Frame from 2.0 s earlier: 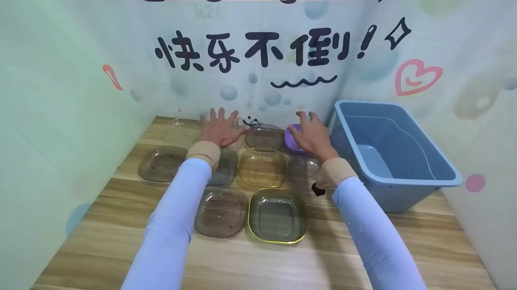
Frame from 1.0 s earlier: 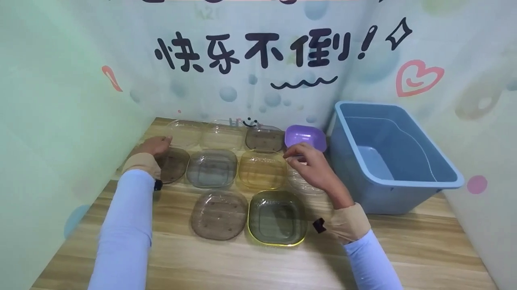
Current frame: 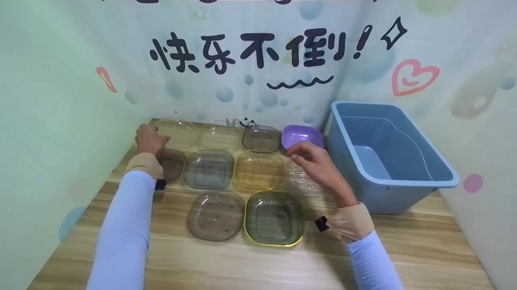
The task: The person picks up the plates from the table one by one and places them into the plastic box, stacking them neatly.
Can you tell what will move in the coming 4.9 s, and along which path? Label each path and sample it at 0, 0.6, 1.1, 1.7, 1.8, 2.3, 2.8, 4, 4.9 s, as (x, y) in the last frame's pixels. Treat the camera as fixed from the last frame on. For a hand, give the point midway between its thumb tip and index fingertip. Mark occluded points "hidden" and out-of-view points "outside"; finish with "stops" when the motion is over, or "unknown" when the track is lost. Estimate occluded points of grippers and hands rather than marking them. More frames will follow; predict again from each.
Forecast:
clear textured plastic plate: (177, 134) (182, 126) (245, 142) (278, 166) (279, 167) (280, 163) (287, 156) (380, 104) (365, 133)
left hand: (161, 127) (165, 119) (221, 129) (258, 146) (259, 147) (254, 132) (224, 131) (147, 140) (145, 155)
right hand: (289, 151) (291, 150) (290, 148) (292, 159) (294, 159) (296, 151) (306, 143) (403, 86) (370, 119)

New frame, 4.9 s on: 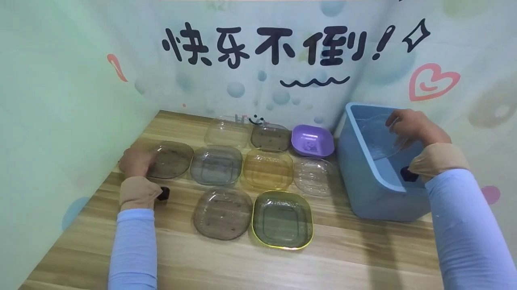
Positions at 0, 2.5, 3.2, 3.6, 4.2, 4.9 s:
clear textured plastic plate: (380, 137) (380, 164) stops
smoky gray plastic plate: (167, 160) (238, 124) (261, 131) (279, 137) (287, 141) (290, 143)
left hand: (152, 147) (214, 117) (236, 123) (253, 129) (259, 133) (261, 133)
right hand: (386, 123) (376, 130) (345, 97) (300, 128) (305, 137) (310, 134)

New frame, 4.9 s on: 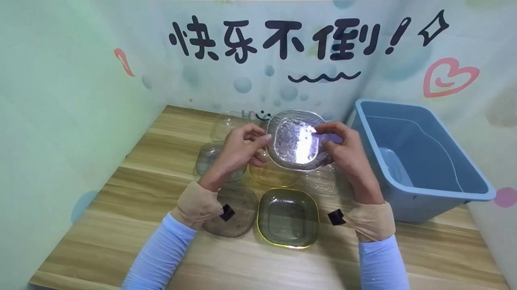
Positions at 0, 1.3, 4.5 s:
smoky gray plastic plate: (297, 140) (366, 105) hidden
translucent brown plastic plate: (230, 211) (230, 211) (275, 169)
left hand: (268, 130) (249, 179) (255, 143)
right hand: (318, 131) (391, 91) unknown

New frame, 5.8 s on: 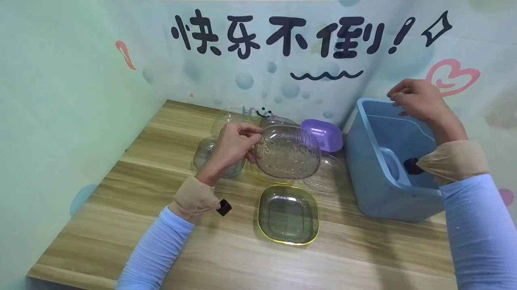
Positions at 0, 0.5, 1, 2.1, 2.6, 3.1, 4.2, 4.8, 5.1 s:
translucent brown plastic plate: (288, 151) (289, 150) (287, 148) (290, 149) (297, 145) (306, 141) (388, 92) (414, 103) (411, 121)
left hand: (261, 130) (262, 128) (262, 126) (260, 126) (222, 120) (199, 140) (198, 145) stops
right hand: (386, 88) (327, 109) (299, 138) (304, 146) (312, 143) (320, 139) (397, 94) (422, 102) (421, 114)

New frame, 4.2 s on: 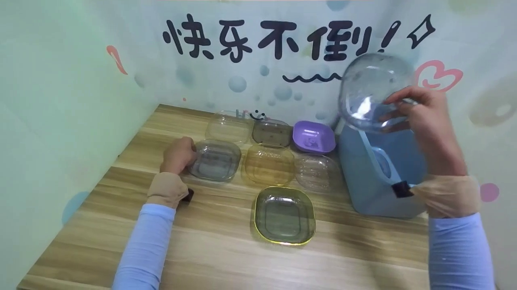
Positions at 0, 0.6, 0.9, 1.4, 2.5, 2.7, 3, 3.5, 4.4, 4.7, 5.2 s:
translucent brown plastic plate: (377, 93) (402, 103) (400, 121) (389, 145) (382, 162) stops
gray-blue gold-rimmed dish: (214, 160) (214, 160) (214, 160) (214, 160) (212, 160) (214, 158) (217, 155) (221, 148) (274, 147) (284, 150) (287, 151)
left hand: (192, 148) (190, 148) (190, 147) (190, 148) (189, 148) (190, 145) (192, 139) (197, 129) (244, 131) (253, 134) (260, 133)
right hand: (386, 94) (410, 102) (409, 114) (386, 135) unknown

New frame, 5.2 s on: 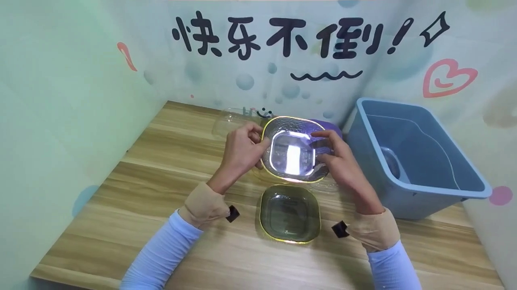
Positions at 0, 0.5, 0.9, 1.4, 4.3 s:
gray-blue gold-rimmed dish: (294, 149) (307, 145) (319, 138) (357, 112) (390, 160)
left hand: (267, 131) (266, 166) (265, 191) (261, 189) (266, 187)
right hand: (315, 141) (327, 137) (339, 132) (377, 106) (405, 113)

